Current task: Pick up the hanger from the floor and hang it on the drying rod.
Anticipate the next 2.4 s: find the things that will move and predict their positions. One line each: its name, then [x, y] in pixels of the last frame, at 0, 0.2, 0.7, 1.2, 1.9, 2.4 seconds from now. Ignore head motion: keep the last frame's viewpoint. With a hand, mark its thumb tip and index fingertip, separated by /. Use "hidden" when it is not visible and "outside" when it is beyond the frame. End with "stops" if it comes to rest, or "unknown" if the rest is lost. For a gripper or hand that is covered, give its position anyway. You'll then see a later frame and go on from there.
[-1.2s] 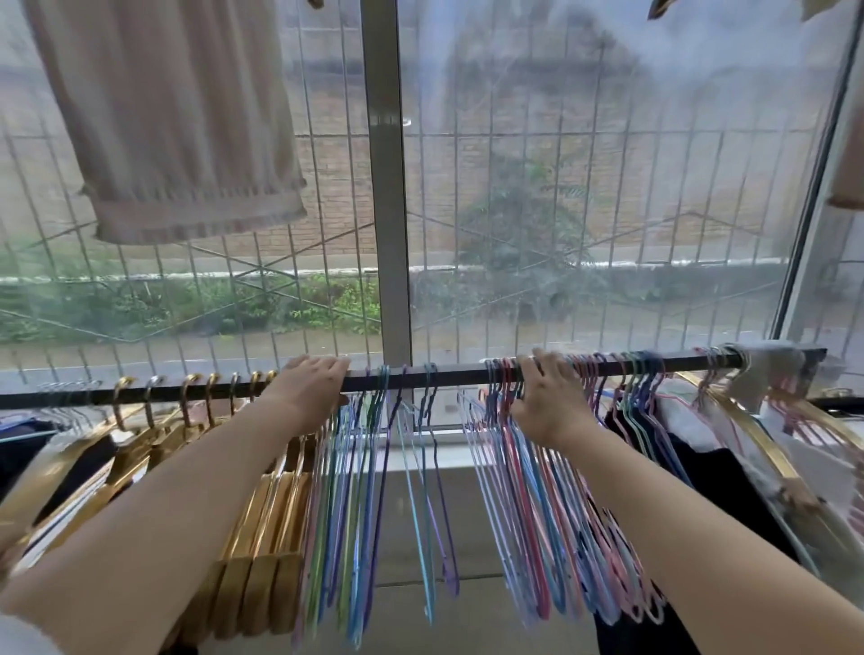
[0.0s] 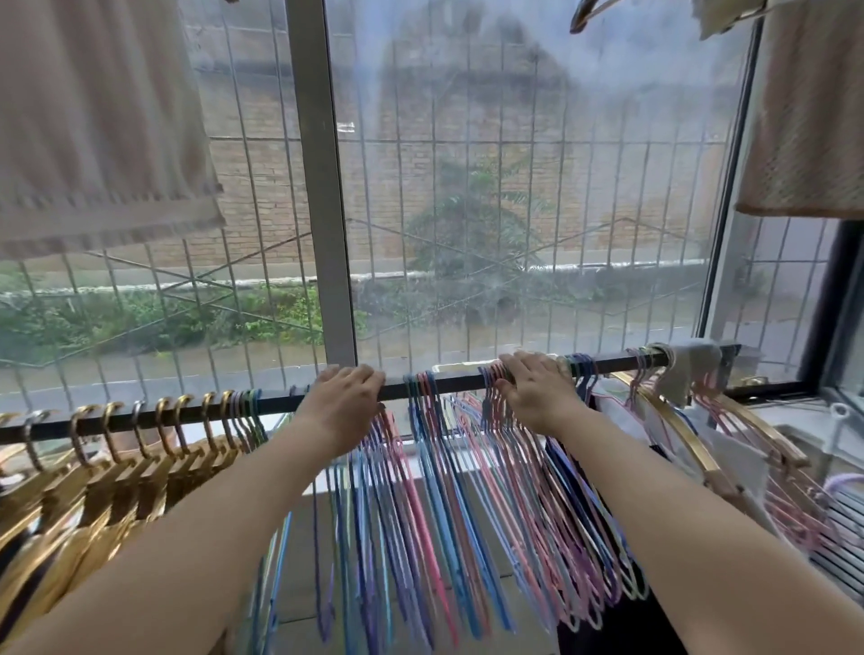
bunch of colorful thin hangers: [452, 506] [443, 510] [463, 501] [457, 504] [408, 513] [384, 515]
left hand: [379, 399]/[384, 372] [416, 406]/[412, 358] [429, 401]/[425, 369] [431, 397]/[434, 355] [363, 410]/[346, 357] [332, 426]/[334, 363]
right hand: [500, 378]/[503, 353] [492, 381]/[490, 358] [550, 361]/[564, 344] [540, 393]/[521, 343] [434, 415]/[418, 363] [427, 412]/[398, 353]

